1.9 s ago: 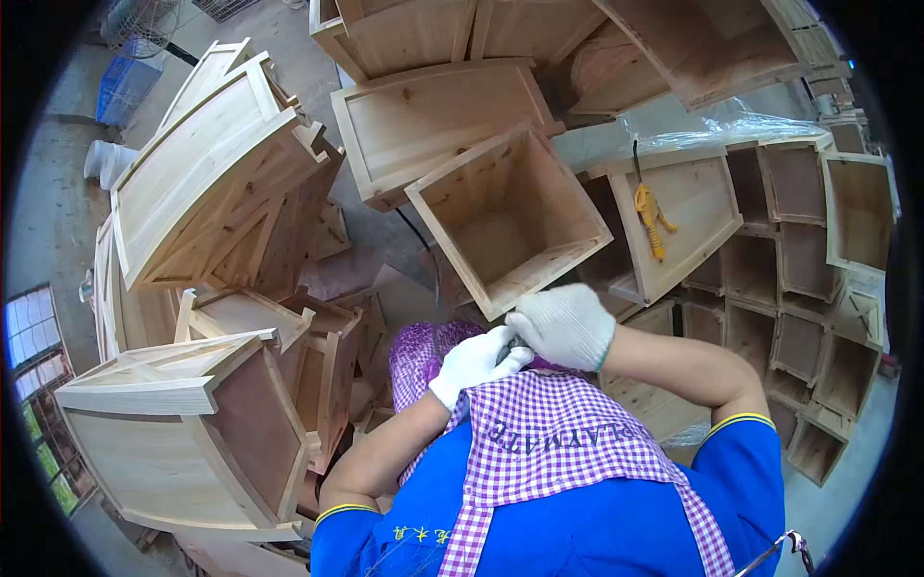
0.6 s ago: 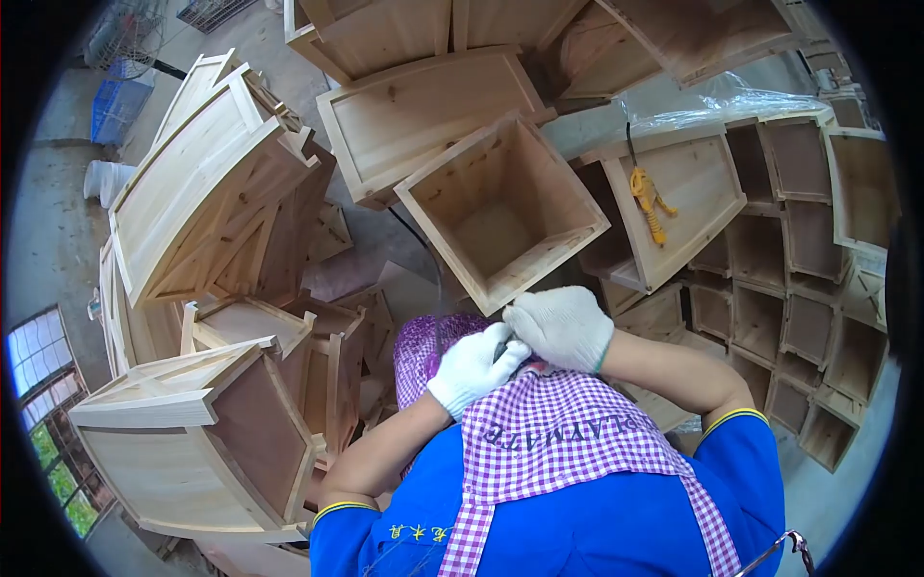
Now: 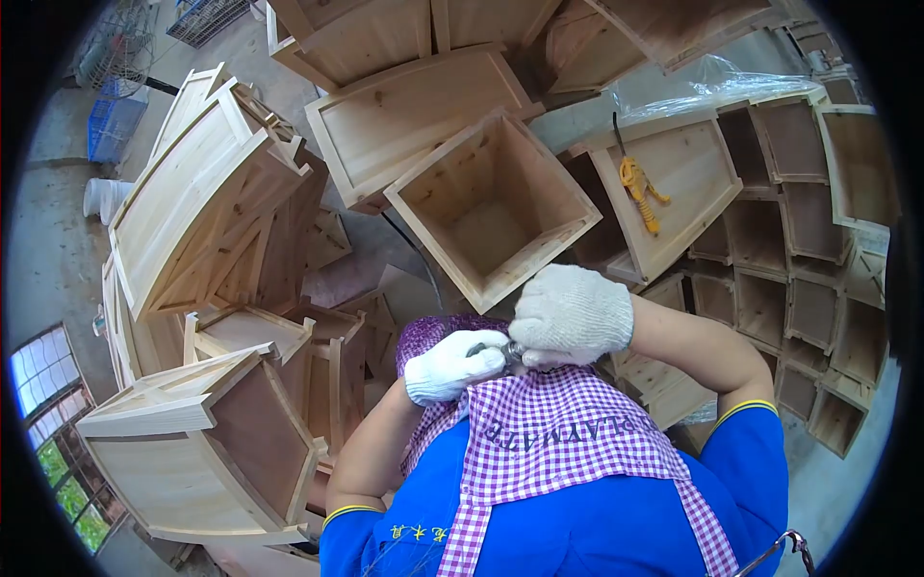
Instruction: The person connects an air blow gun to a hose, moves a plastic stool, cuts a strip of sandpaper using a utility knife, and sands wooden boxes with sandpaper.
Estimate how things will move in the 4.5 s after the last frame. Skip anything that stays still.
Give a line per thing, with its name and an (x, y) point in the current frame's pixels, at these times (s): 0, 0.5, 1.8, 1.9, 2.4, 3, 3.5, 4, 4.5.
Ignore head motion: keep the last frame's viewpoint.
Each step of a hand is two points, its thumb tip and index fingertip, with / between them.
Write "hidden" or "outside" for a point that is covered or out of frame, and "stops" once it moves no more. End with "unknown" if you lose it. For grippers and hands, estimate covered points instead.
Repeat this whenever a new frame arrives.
black air hose with coupler: (419, 255) (420, 254) (538, 334) (538, 332) (494, 299) (504, 276) (541, 296) (518, 291) (525, 321)
left hand: (503, 351)/(516, 353) (494, 354)/(504, 352) (482, 370)/(471, 362) (476, 364)/(467, 357) (466, 322)/(477, 323) (492, 278)/(493, 291) (548, 330)/(525, 312) (500, 297)/(500, 307) (519, 312)/(512, 335)
right hand: (525, 361)/(529, 333) (507, 364)/(527, 359) (626, 219)/(606, 221) (634, 221)/(614, 222) (560, 272)/(565, 260) (493, 285)/(502, 272) (592, 190)/(570, 191) (550, 290)/(551, 264) (576, 271)/(565, 240)

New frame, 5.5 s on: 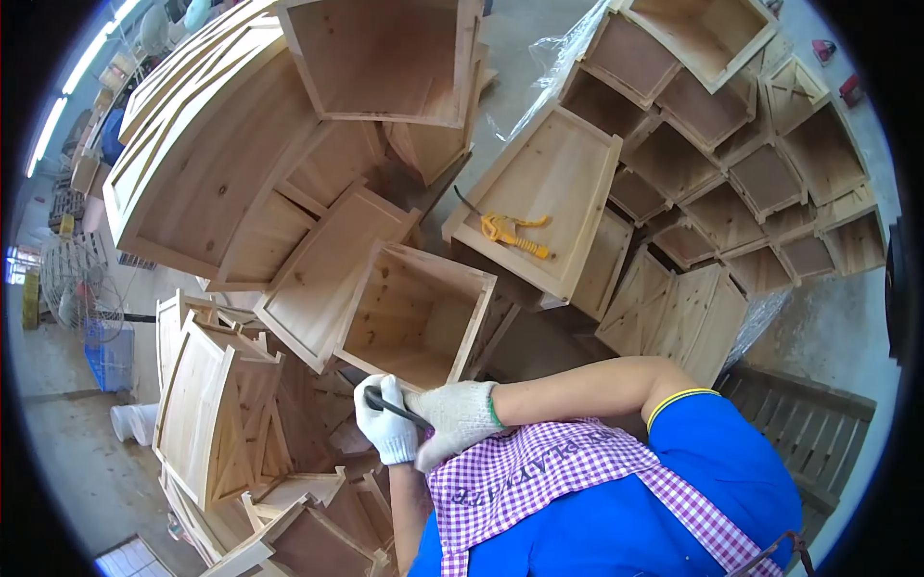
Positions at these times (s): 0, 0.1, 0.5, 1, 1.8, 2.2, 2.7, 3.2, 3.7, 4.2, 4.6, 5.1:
black air hose with coupler: (401, 413) (408, 392) (469, 376) (508, 386) (549, 376) (511, 372) (535, 376) (501, 388) (491, 413) (509, 416) (514, 425) (432, 398)
small metal air fitting: hidden hidden hidden hidden hidden (518, 329) hidden hidden hidden hidden hidden (534, 340)
left hand: (389, 378)/(387, 381) (398, 377)/(393, 377) (460, 396)/(453, 386) (491, 406)/(487, 396) (495, 404)/(493, 389) (501, 393)/(498, 396) (537, 423)/(517, 419) (494, 389)/(479, 361) (517, 407)/(503, 378) (519, 418)/(516, 393) (534, 427)/(522, 409) (448, 381)/(442, 364)
right hand: (416, 442)/(416, 415) (406, 416)/(412, 405) (458, 388)/(476, 401) (499, 400)/(498, 409) (579, 353)/(576, 349) (575, 340)/(558, 303) (540, 294)/(536, 315) (499, 379)/(507, 375) (507, 387)/(510, 384) (527, 382)/(531, 391) (525, 420)/(523, 413) (545, 335)/(535, 340)

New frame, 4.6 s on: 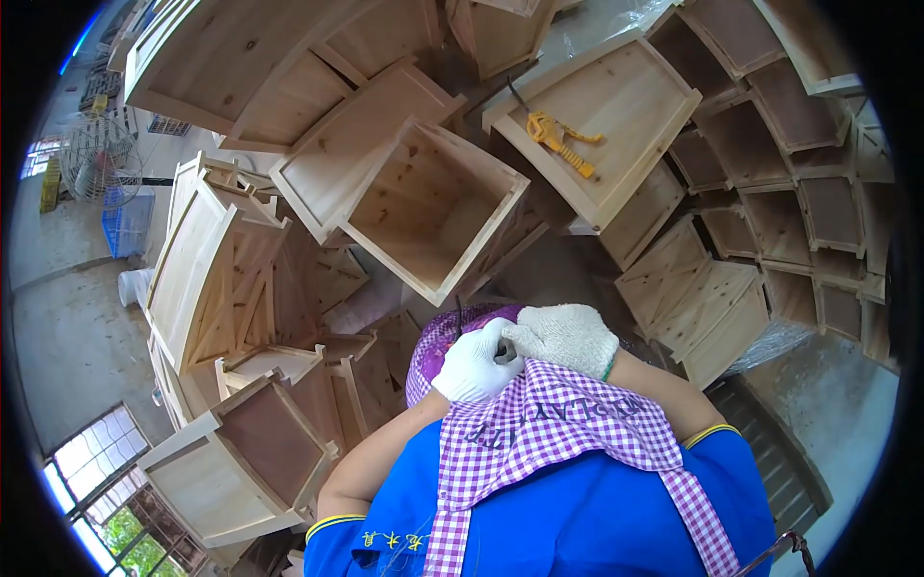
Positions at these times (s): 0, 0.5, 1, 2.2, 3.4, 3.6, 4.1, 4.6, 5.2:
black air hose with coupler: (501, 348) (421, 291) (343, 164) (383, 176) (383, 176) (383, 176) hidden hidden hidden
yellow air blow gun: (552, 136) (552, 136) (552, 136) (552, 136) (736, 486) (702, 491) (669, 499) (676, 525) (713, 518)
small metal air fitting: hidden (552, 258) (555, 242) (551, 264) hidden hidden (690, 537) hidden hidden
left hand: (523, 357)/(516, 333) (444, 277)/(444, 258) (410, 192)/(411, 187) (532, 149)/(548, 113) (735, 505)/(749, 503) (699, 514)/(711, 506) (668, 519)/(675, 516) (679, 541)/(679, 535) (715, 529)/(713, 525)
right hand: (515, 346)/(516, 337) (566, 257)/(552, 260) (565, 246)/(557, 235) (562, 262)/(552, 259) (739, 532)/(749, 524) (713, 526)/(714, 520) (691, 542)/(697, 528) (689, 551)/(695, 544) (736, 536)/(734, 532)

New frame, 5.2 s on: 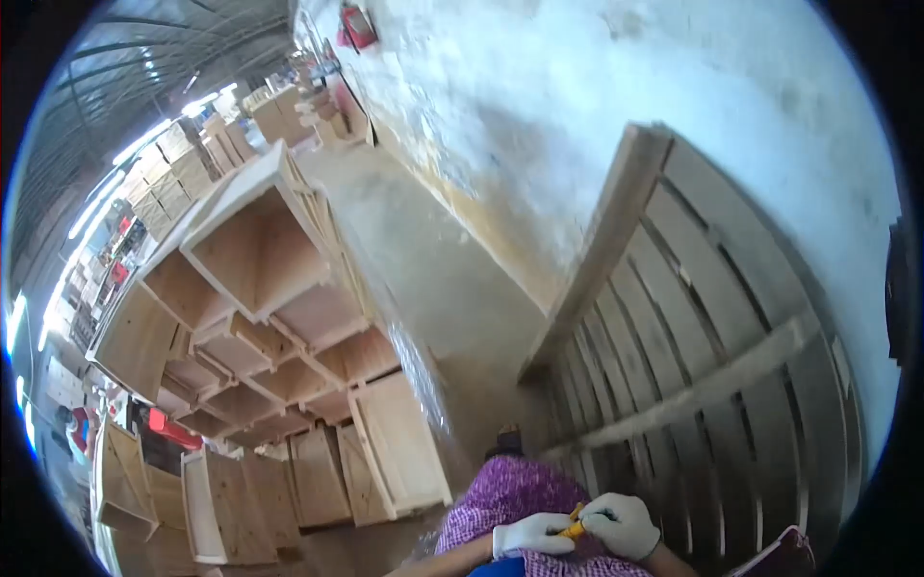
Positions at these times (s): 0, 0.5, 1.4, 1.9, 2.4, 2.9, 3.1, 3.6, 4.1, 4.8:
yellow air blow gun: (572, 527) (522, 316) (402, 201) (376, 158) (349, 144) (319, 144) (311, 144) (282, 154) (242, 181) (199, 207)
small metal air fitting: hidden hidden (402, 184) (372, 146) (348, 126) (315, 133) (302, 136) (276, 145) hidden hidden
left hand: (567, 545)/(571, 538) (521, 325)/(525, 334) (408, 201)/(410, 201) (381, 155)/(382, 157) (353, 141)/(350, 144) (323, 139)/(320, 144) (315, 141)/(311, 144) (285, 151)/(281, 153) (242, 178)/(242, 181) (200, 203)/(197, 206)
right hand: (586, 517)/(584, 515) (535, 307)/(530, 305) (401, 185)/(393, 186) (372, 145)/(370, 147) (350, 122)/(346, 128) (317, 130)/(315, 132) (308, 131)/(306, 133) (276, 144)/(274, 147) (231, 171)/(229, 172) (193, 200)/(193, 203)

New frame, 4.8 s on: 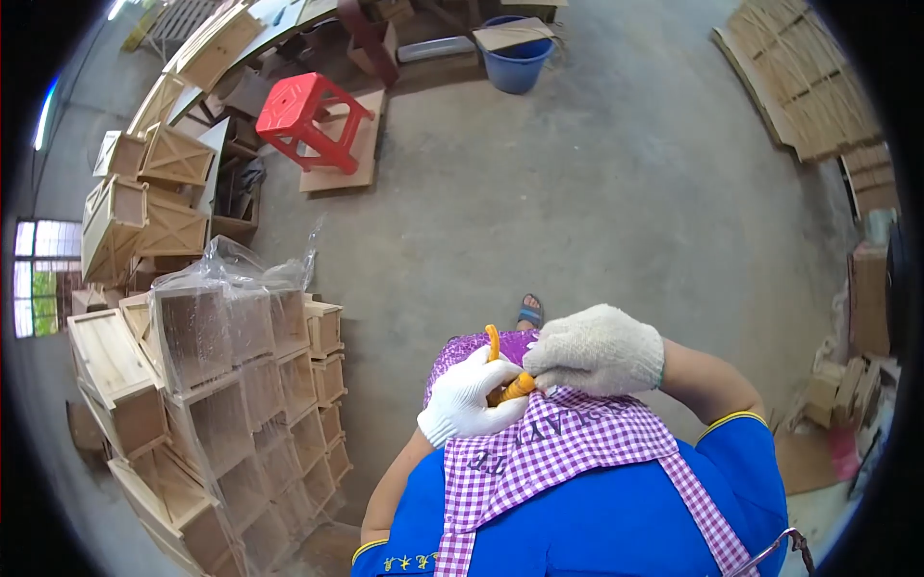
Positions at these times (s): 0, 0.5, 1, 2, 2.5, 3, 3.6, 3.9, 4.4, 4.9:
yellow air blow gun: (513, 385) (468, 257) (339, 141) (299, 32) (265, 56) (210, 88) (201, 58) (209, 49) (217, 42) (224, 40)
small metal air fitting: hidden (482, 229) (328, 104) hidden hidden hidden (193, 45) (199, 39) (208, 30) hidden
left hand: (525, 402)/(522, 376) (473, 271)/(464, 254) (339, 147)/(348, 139) (300, 33)/(309, 30) (261, 70)/(269, 67) (211, 87)/(219, 78) (199, 54)/(213, 48) (214, 41)/(219, 39) (222, 33)/(225, 34) (226, 33)/(233, 33)
right hand: (544, 384)/(535, 371) (473, 202)/(463, 216) (330, 101)/(324, 95) (287, 5)/(284, 10) (230, 36)/(228, 38) (188, 75)/(191, 75) (194, 43)/(189, 50) (199, 39)/(202, 41) (208, 30)/(207, 34) (214, 28)/(211, 32)

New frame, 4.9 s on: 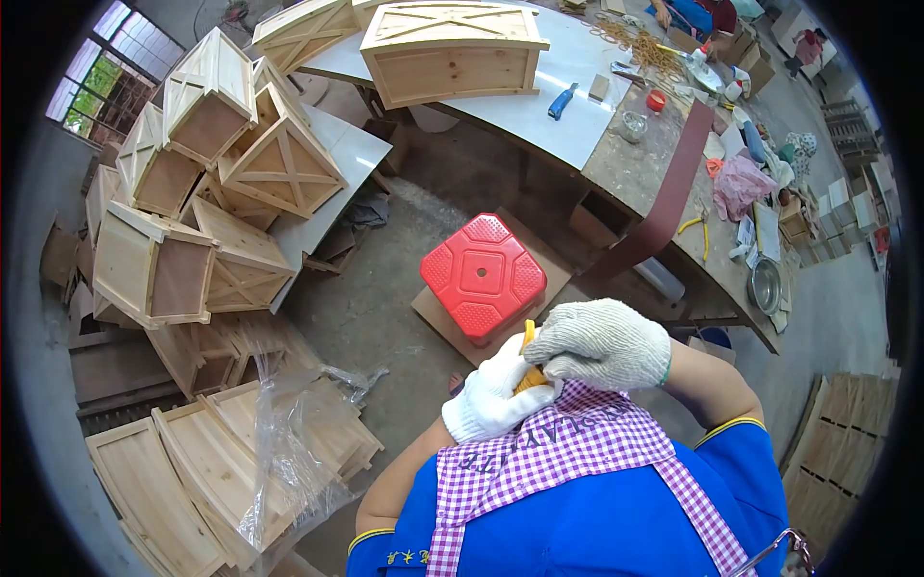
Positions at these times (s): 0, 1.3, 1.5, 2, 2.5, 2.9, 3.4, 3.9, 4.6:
yellow air blow gun: (530, 375) (543, 384) (545, 386) (544, 391) (547, 395) (547, 396) (560, 404) (555, 401) (535, 380)
small metal air fitting: hidden (573, 375) hidden hidden hidden hidden (586, 407) hidden hidden
left hand: (552, 394)/(555, 353) (559, 405)/(555, 375) (560, 405)/(558, 375) (559, 409)/(556, 379) (561, 413)/(557, 384) (563, 414)/(563, 387) (567, 419)/(549, 388) (568, 422)/(567, 395) (552, 395)/(555, 361)
right hand: (550, 383)/(532, 362) (584, 382)/(574, 358) (573, 395)/(560, 368) (577, 399)/(563, 365) (578, 417)/(558, 373) (578, 407)/(557, 370) (583, 400)/(563, 385) (586, 409)/(580, 389) (569, 381)/(548, 356)

